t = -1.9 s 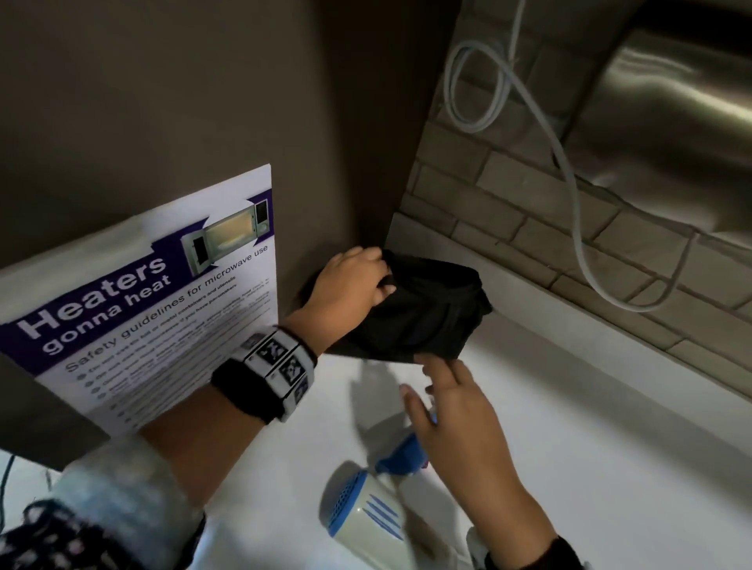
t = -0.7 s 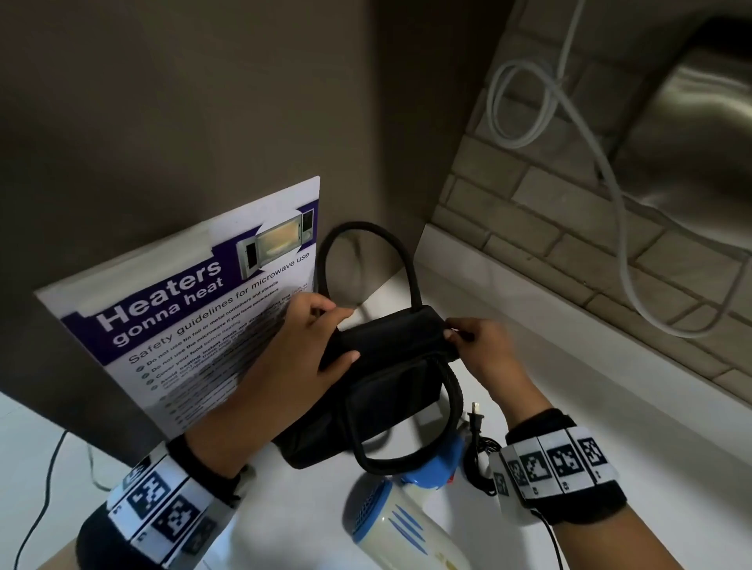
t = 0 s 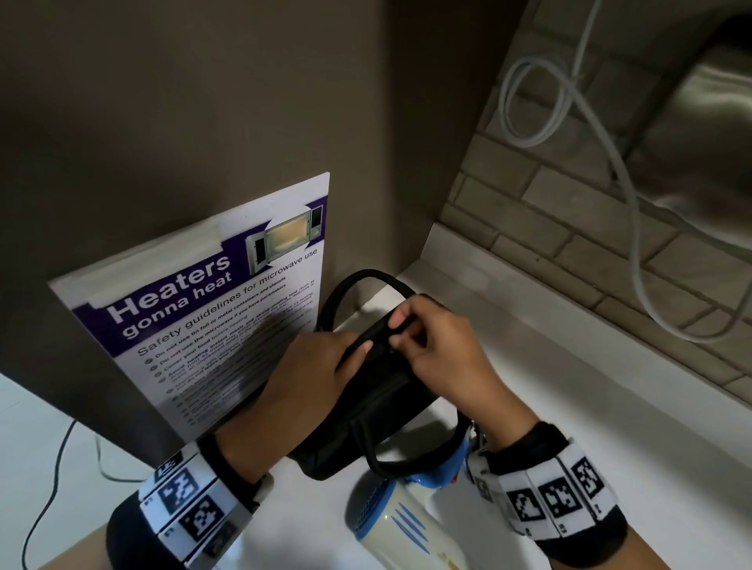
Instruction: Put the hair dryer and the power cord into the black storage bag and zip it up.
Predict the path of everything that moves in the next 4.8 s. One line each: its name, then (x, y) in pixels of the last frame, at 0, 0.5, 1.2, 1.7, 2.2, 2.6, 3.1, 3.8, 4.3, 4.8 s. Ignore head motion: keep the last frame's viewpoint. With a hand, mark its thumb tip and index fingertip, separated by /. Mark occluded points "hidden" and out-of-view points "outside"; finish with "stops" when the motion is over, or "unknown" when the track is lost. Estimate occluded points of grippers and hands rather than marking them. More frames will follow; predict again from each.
black zippered storage bag with handles: (367, 394) (371, 364) (375, 354) (387, 374) (387, 374) (387, 374) (387, 374) (360, 380) (382, 376) (385, 374)
white and blue hair dryer with black cord: (405, 527) (405, 527) (405, 527) (405, 527) (434, 560) (468, 489) (518, 417) (426, 339) (371, 400) (366, 385)
left hand: (369, 342)/(363, 355) (357, 317)/(352, 337) (371, 313)/(365, 308) (450, 494)/(447, 481) (388, 559)/(419, 543) (470, 553)/(495, 435) (501, 474)/(532, 363) (358, 337)/(362, 307) (364, 309)/(352, 317) (362, 313)/(358, 324)
right hand: (398, 337)/(392, 328) (312, 413)/(303, 435) (325, 453)/(308, 444) (488, 482)/(482, 443) (476, 491)/(468, 450) (508, 464)/(490, 426) unknown

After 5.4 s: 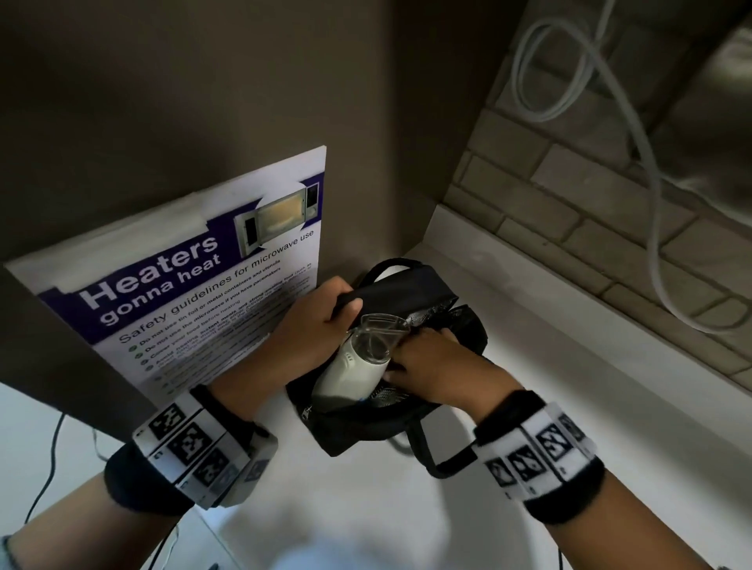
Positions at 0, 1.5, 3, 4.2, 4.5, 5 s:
left hand: (359, 298)/(353, 305) (349, 346)/(302, 367) (309, 400)/(306, 414) (346, 386)/(337, 382) (346, 386)/(336, 385) (353, 397)/(337, 397)
right hand: (379, 370)/(378, 352) (353, 358)/(364, 360) (372, 367)/(369, 371) (367, 349)/(363, 350) (395, 315)/(395, 315) (387, 369)/(381, 362)

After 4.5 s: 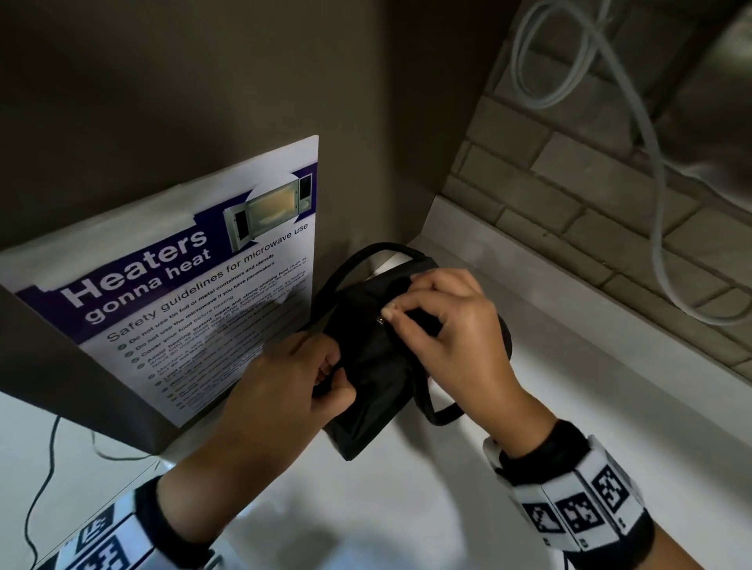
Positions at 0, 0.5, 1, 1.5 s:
black zippered storage bag with handles: (384, 353) (392, 353) (390, 355) (379, 368)
left hand: (343, 382)/(333, 381) (350, 393)/(334, 393) (351, 394)/(336, 396) (324, 412)/(311, 416)
right hand: (391, 309)/(392, 309) (385, 364)/(378, 358) (393, 386)/(375, 375) (443, 303)/(446, 301)

